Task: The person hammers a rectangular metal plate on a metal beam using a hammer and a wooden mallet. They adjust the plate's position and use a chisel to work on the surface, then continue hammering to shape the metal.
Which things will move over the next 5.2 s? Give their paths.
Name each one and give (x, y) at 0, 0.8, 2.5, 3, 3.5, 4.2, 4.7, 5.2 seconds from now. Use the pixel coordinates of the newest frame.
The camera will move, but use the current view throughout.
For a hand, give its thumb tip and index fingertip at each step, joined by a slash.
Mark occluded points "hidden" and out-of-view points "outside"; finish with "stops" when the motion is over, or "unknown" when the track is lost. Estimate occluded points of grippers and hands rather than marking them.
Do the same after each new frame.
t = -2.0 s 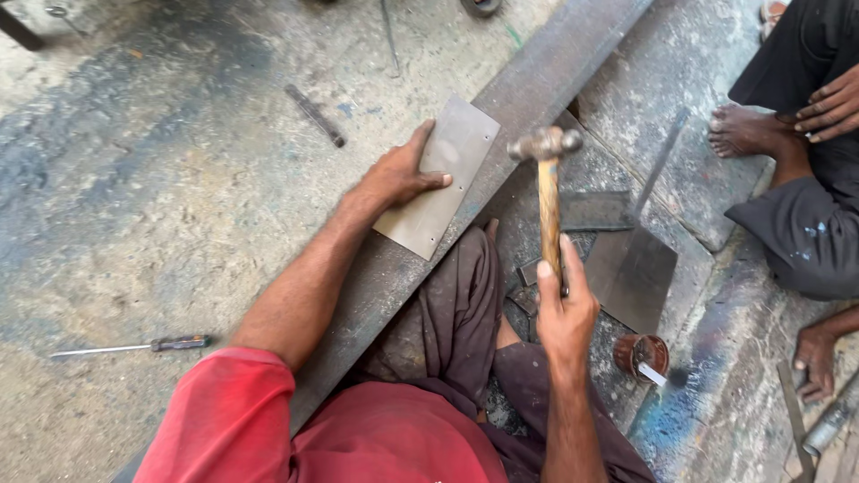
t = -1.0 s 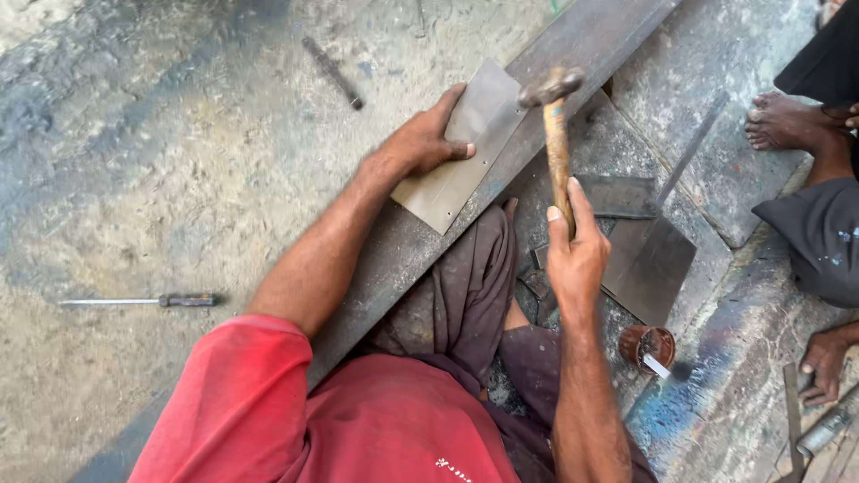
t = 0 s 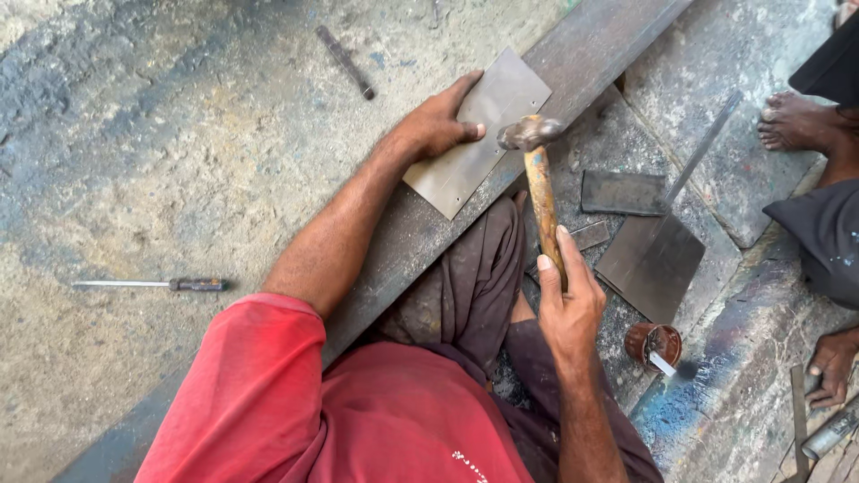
ball-peen hammer with wooden handle: (541, 195) (509, 249) (590, 346) (579, 340) (595, 334) (570, 363) (570, 287) (562, 342)
rectangular metal plate with small holes: (479, 134) (477, 132) hidden (507, 151) (494, 179) (483, 151) (459, 135) (462, 133)
right hand: (544, 260)/(563, 231) (520, 310)/(536, 276) outside (551, 381)/(578, 362) (595, 372)/(609, 364) (560, 389)/(574, 387) (545, 381)/(558, 365) (546, 365)/(558, 362)

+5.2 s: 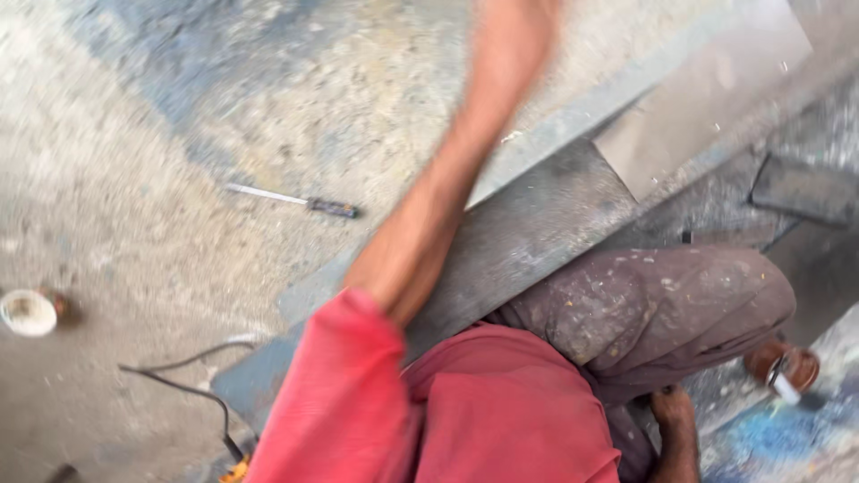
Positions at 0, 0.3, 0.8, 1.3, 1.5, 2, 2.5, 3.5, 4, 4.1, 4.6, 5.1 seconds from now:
ball-peen hammer with wooden handle: (670, 356) (654, 387) (664, 320) (702, 334) (689, 341) (689, 341) (689, 341) (709, 365) (708, 435) stops
rectangular metal plate with small holes: (701, 97) (701, 97) (701, 97) (701, 97) (701, 97) (701, 97) (701, 97) (707, 134) (671, 184) stops
right hand: (644, 374)/(657, 374) (659, 368)/(679, 362) (641, 344)/(666, 344) (692, 364)/(707, 355) (653, 364)/(669, 356) (603, 384)/(603, 386) (616, 355)/(622, 355) (696, 360)/(699, 348) (660, 458)/(685, 454) outside outside outside

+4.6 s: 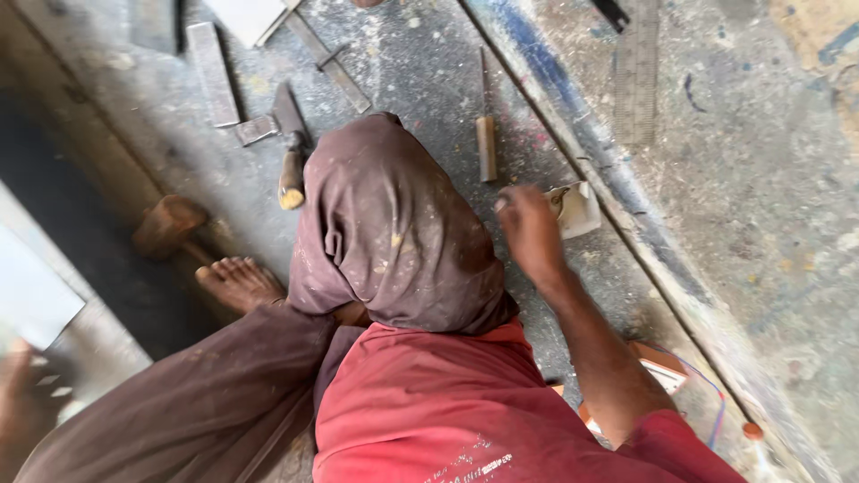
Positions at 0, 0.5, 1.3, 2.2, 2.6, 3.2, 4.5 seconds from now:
ball-peen hammer with wooden handle: (291, 172) (291, 172) (291, 172) (291, 172) (291, 172) (284, 176) (318, 137)
left hand: (65, 367)/(26, 375) (83, 342)/(50, 353) (164, 425)/(160, 441) (127, 411)/(123, 417) outside (437, 385)/(413, 418) outside
right hand: (504, 203)/(501, 194) (542, 164)/(545, 147) (630, 141)/(616, 128) unknown

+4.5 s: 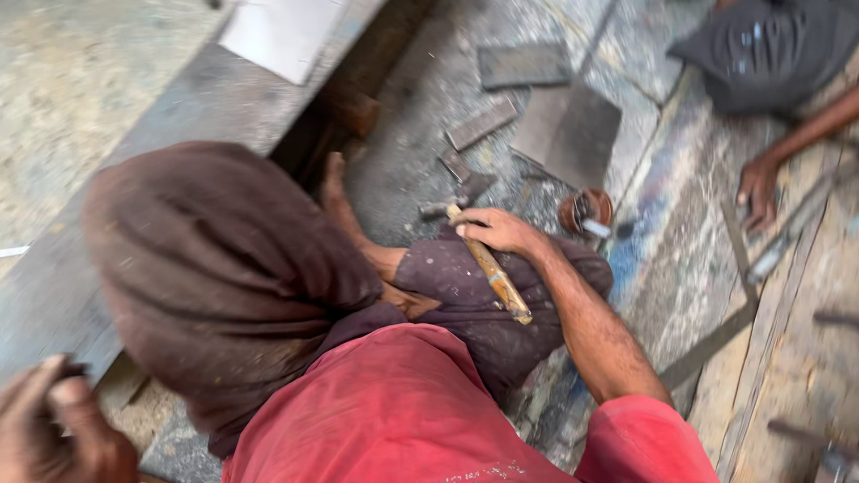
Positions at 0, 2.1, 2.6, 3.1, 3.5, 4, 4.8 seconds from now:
ball-peen hammer with wooden handle: (483, 255) (478, 247) (478, 247) (478, 247) (478, 247) (478, 247) (535, 244)
wooden mallet: (349, 114) (349, 114) (349, 114) (413, 66) (461, 50) (442, 57) (442, 57)
left hand: (75, 398)/(66, 380) (176, 251)/(132, 246) (177, 233)/(121, 228) (172, 242)/(109, 241) (168, 250)/(112, 252) (94, 166)/(63, 145) outside

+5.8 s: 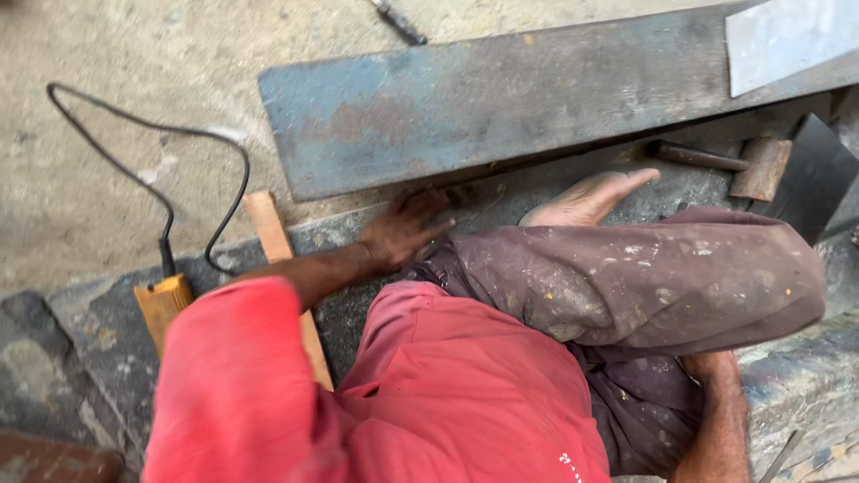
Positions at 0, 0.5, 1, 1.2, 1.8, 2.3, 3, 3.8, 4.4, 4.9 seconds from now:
small red and white cardboard box: hidden hidden hidden (469, 460) (481, 444) (554, 448) outside stops
flat metal bar with a hole: hidden hidden hidden hidden hidden outside outside outside (433, 461) (458, 463)
left hand: (434, 247)/(458, 216) (469, 257)/(496, 250) (348, 222)/(362, 207) (456, 87)/(463, 80) (567, 64)/(542, 25) (585, 63)/(554, 26) (566, 23)/outside (555, 32)/outside (549, 23)/outside (551, 19)/outside
right hand: (672, 332)/(670, 319) (756, 472)/outside (493, 435)/(479, 408) (477, 431)/(469, 409) (473, 456)/(483, 452) (529, 469)/(522, 463) (452, 417)/(485, 417) (389, 459)/(399, 457) (375, 423)/(387, 433) (310, 395)/(313, 397)

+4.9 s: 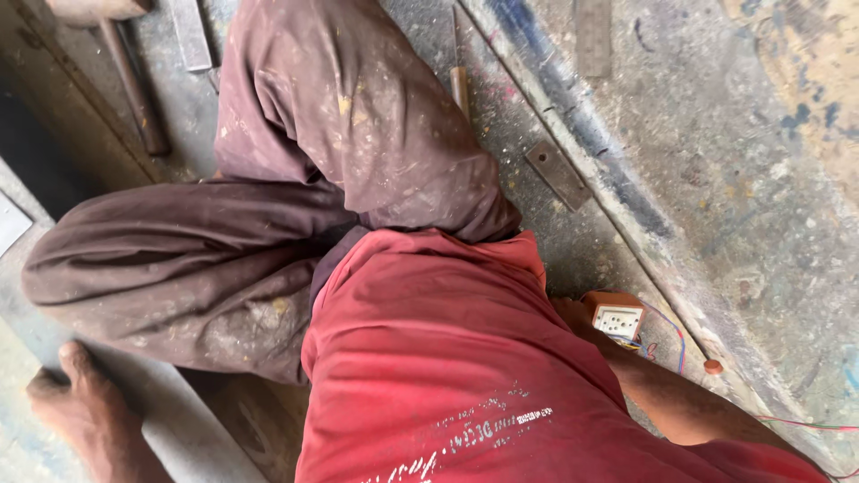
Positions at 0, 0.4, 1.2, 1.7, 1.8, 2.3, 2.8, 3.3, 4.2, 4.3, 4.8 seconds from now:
ball-peen hammer with wooden handle: (357, 12) (357, 12) (357, 12) (353, 23) (353, 24) (375, 49) (326, 25) (264, 16) outside outside (97, 33)
rectangular metal plate with small holes: (11, 223) (11, 223) (11, 223) (11, 223) (11, 223) (11, 223) outside outside stops
short steel chisel: hidden (582, 84) (276, 196) outside outside outside outside outside outside outside outside
left hand: (70, 350)/(59, 363) (74, 345)/(65, 357) (266, 191)/(270, 174) outside outside outside outside outside/(8, 224) outside outside outside
right hand: (539, 318)/(545, 310) (586, 90)/(601, 72) (277, 175)/(267, 177) (336, 21)/(326, 18) (336, 18)/(328, 10) (341, 68)/(348, 53) (310, 76)/(281, 38) (254, 84)/(188, 36) (5, 69)/outside outside (83, 79)/(12, 29)

